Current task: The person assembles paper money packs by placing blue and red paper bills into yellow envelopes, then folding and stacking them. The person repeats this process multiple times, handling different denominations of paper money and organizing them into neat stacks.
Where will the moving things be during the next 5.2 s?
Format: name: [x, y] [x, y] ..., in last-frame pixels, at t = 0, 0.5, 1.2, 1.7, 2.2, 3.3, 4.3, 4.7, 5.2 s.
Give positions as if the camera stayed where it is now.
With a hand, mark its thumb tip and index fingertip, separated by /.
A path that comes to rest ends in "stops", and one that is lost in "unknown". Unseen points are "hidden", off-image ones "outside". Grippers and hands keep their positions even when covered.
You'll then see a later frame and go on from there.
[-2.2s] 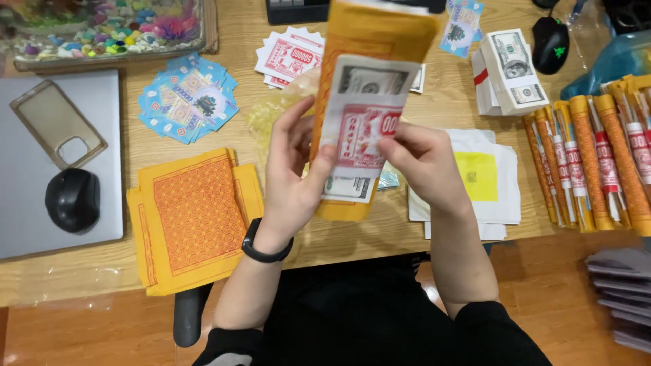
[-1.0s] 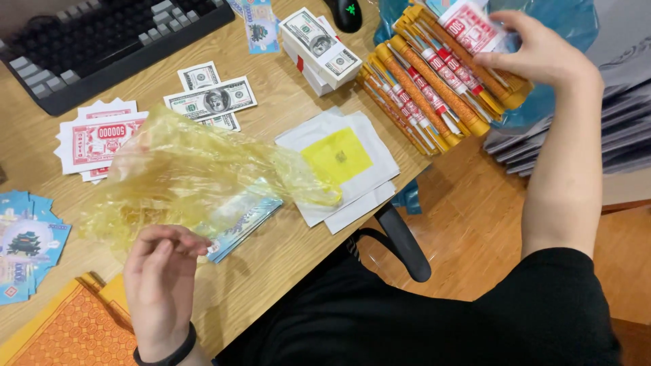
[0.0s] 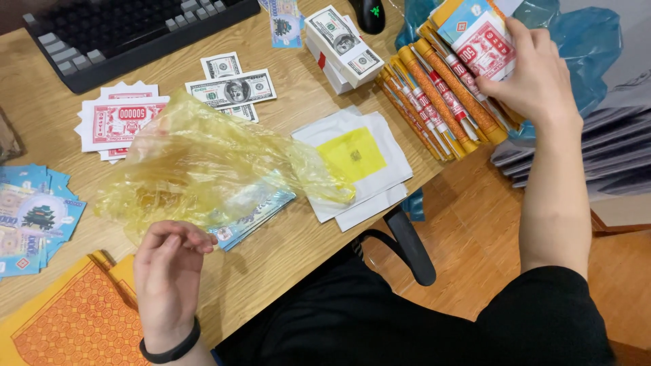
orange paper money pack with red band: [484, 53] [482, 59] [511, 50] [513, 47] hidden hidden hidden hidden hidden
orange patterned paper sheet: [71, 320] [71, 320] [71, 320] [71, 320] [71, 320] [80, 353] [81, 326] [78, 329] [128, 311]
white paper sheet with yellow square: [352, 158] [352, 158] [352, 158] [352, 158] [352, 158] [352, 158] [352, 158] [352, 157] [317, 179]
left hand: [179, 239]/[182, 235] [184, 237]/[188, 233] [189, 238]/[192, 233] [189, 238]/[193, 232] [200, 263]/[200, 250] [99, 319]/[80, 327] [105, 315]/[94, 335] [104, 316]/[89, 334] [58, 351]/[50, 318]
right hand: [479, 80]/[513, 19] [495, 53]/[504, 12] [505, 62]/[511, 28] [513, 47]/[527, 11] [392, 110]/[383, 87] [375, 148]/[370, 140] [394, 187]/[358, 179] [378, 180]/[367, 171] unknown

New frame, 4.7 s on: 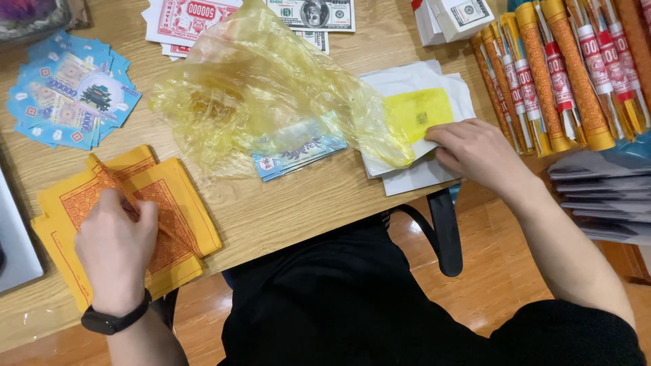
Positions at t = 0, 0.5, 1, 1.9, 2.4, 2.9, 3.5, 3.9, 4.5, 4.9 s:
orange patterned paper sheet: [116, 208] [162, 205] [269, 183] [265, 188] [323, 172] [309, 110] [383, 207] [314, 177] [270, 174] [218, 175]
white paper sheet with yellow square: [417, 117] [374, 130] [329, 144] [323, 169] [343, 195] [336, 168] [342, 165] [347, 163] [257, 92] [273, 172]
left hand: [140, 204]/[125, 216] [99, 219]/[96, 187] [259, 156]/[276, 144] [266, 165]/[272, 145] [294, 213]/[311, 185] [270, 212]/[267, 172] [253, 248]/[280, 221] [307, 159]/[320, 146] [280, 158]/[274, 148] [215, 159]/[221, 146]

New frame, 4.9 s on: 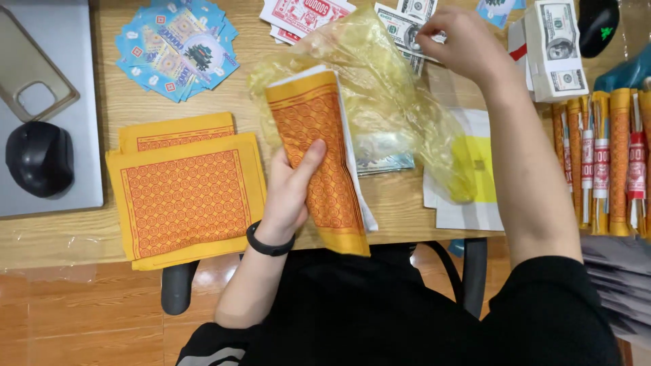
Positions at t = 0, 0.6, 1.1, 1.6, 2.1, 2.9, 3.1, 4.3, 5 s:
orange patterned paper sheet: [320, 163] [317, 171] [322, 165] [308, 157] [270, 194] [228, 187] [156, 150] [202, 131] [193, 135]
white paper sheet with yellow square: [354, 173] [349, 180] [355, 177] hidden hidden [258, 185] [201, 157] [237, 136] [231, 140]
hundred-dollar paper bill: [409, 34] [400, 19] [435, 1] [310, 152] [267, 185] [224, 182] [160, 156] [198, 133] [191, 134]
blue paper bill: [186, 47] [186, 47] [186, 47] [186, 47] [186, 47] [154, 8] [164, 59] hidden hidden
red and white 500000 paper bill: [308, 12] [308, 12] [308, 12] [308, 12] [308, 12] [308, 12] [308, 12] [300, 10] outside
left hand: [321, 146]/[324, 135] [313, 150]/[319, 139] [313, 141]/[318, 126] [269, 127]/[283, 115] [246, 173]/[251, 157] [202, 174]/[203, 155] [138, 151]/[133, 125] [182, 121]/[178, 99] [176, 125]/[173, 102]
right hand: [420, 38]/[419, 39] [418, 50]/[407, 16] outside [311, 173]/[293, 172] [208, 55]/[195, 64] [191, 9]/[194, 9] [180, 45]/[190, 62] [294, 54]/outside outside

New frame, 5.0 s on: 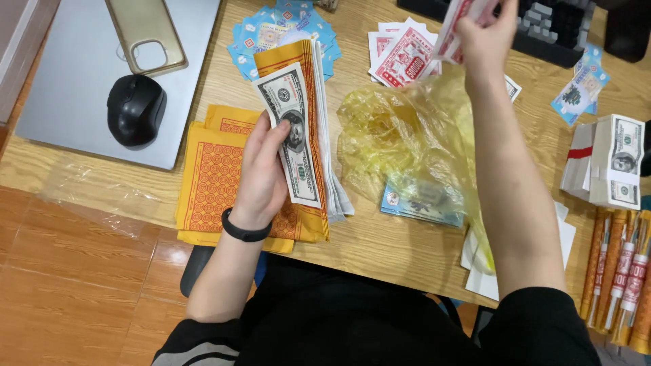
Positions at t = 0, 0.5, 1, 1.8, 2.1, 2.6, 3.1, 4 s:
orange patterned paper sheet: [297, 137] [359, 159] [396, 184] [423, 177] [407, 169] [425, 174] [442, 194] [349, 169]
hundred-dollar paper bill: [290, 134] [356, 150] [395, 168] [414, 177] [402, 162] [423, 154] [438, 185] [343, 152]
red and white 500000 paper bill: [463, 25] [426, 136] [434, 203] [472, 202] [479, 173] [417, 188] [424, 211] [348, 180]
left hand: [288, 124]/[290, 103] [346, 136]/[342, 115] [390, 159]/[388, 135] [406, 159]/[408, 127] [391, 150]/[388, 120] [400, 167]/[399, 129] [428, 196]/[421, 155] [334, 157]/[341, 138]
right hand: [460, 28]/outside [432, 143]/[431, 130] [441, 204]/[415, 174] [488, 190]/[453, 142] [463, 217]/[467, 159] [381, 247]/[444, 162] [451, 202]/[443, 175] [443, 200]/[442, 186]

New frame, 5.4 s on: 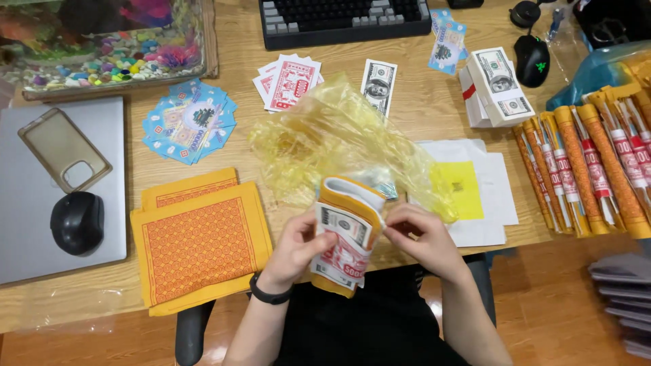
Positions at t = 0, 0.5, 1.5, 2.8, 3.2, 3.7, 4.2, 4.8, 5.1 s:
orange patterned paper sheet: [346, 239] [360, 237] [352, 205] [367, 214] [386, 152] [375, 155] [417, 185] [387, 209] [439, 202]
hundred-dollar paper bill: [342, 234] [360, 227] [350, 207] hidden [386, 144] [375, 148] [420, 180] [394, 194] [447, 188]
red and white 500000 paper bill: [344, 257] [362, 248] [356, 224] hidden [377, 173] [370, 167] [412, 199] [398, 210] [449, 198]
left hand: [337, 233]/[336, 228] [364, 223]/[364, 226] [339, 220]/[328, 204] [271, 264]/[287, 187] [332, 185]/[325, 151] [335, 186]/[324, 147] [380, 209]/[377, 169] [390, 184]/[393, 189] [391, 184]/[390, 168]
right hand: [382, 231]/[381, 228] [379, 228]/[376, 225] [352, 221]/[360, 198] [360, 222]/[375, 206] [382, 158]/[396, 143] [378, 180]/[375, 181] [429, 184]/[425, 187] [391, 232]/[391, 197] [473, 208]/[428, 180]

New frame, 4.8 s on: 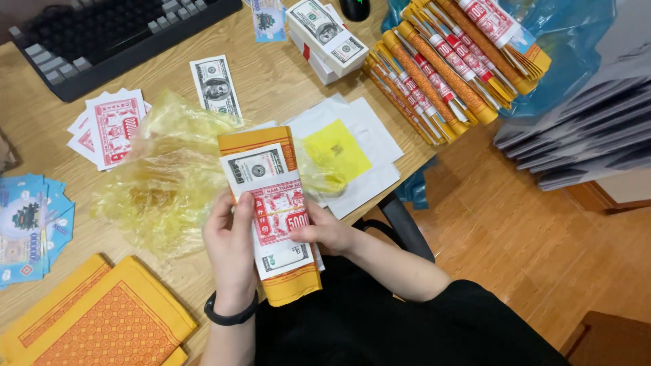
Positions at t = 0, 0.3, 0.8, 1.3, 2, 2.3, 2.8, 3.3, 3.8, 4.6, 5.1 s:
orange patterned paper sheet: [271, 213] [312, 183] outside [461, 36] [501, 16] hidden hidden hidden hidden hidden hidden
hundred-dollar paper bill: [267, 198] [309, 169] hidden hidden hidden hidden hidden hidden hidden hidden hidden
red and white 500000 paper bill: [279, 211] [315, 177] outside [459, 34] hidden hidden hidden hidden hidden hidden hidden
orange patterned paper sheet: [102, 330] [102, 330] [102, 330] [102, 330] [102, 330] [102, 330] [102, 330] [102, 330] [102, 330] [102, 330] [102, 350]
left hand: [250, 195]/[258, 197] [253, 193]/[249, 175] [248, 227]/[257, 222] [252, 235]/[261, 232] [219, 251]/[229, 247] [153, 271]/[163, 260] [187, 279]/[181, 261] [319, 240]/[320, 226] [334, 210]/[335, 188] [196, 310]/[195, 294] outside/[124, 347]
right hand: [285, 233]/[273, 198] [336, 178]/[292, 167] [504, 8]/outside [454, 39]/[468, 18] outside unknown

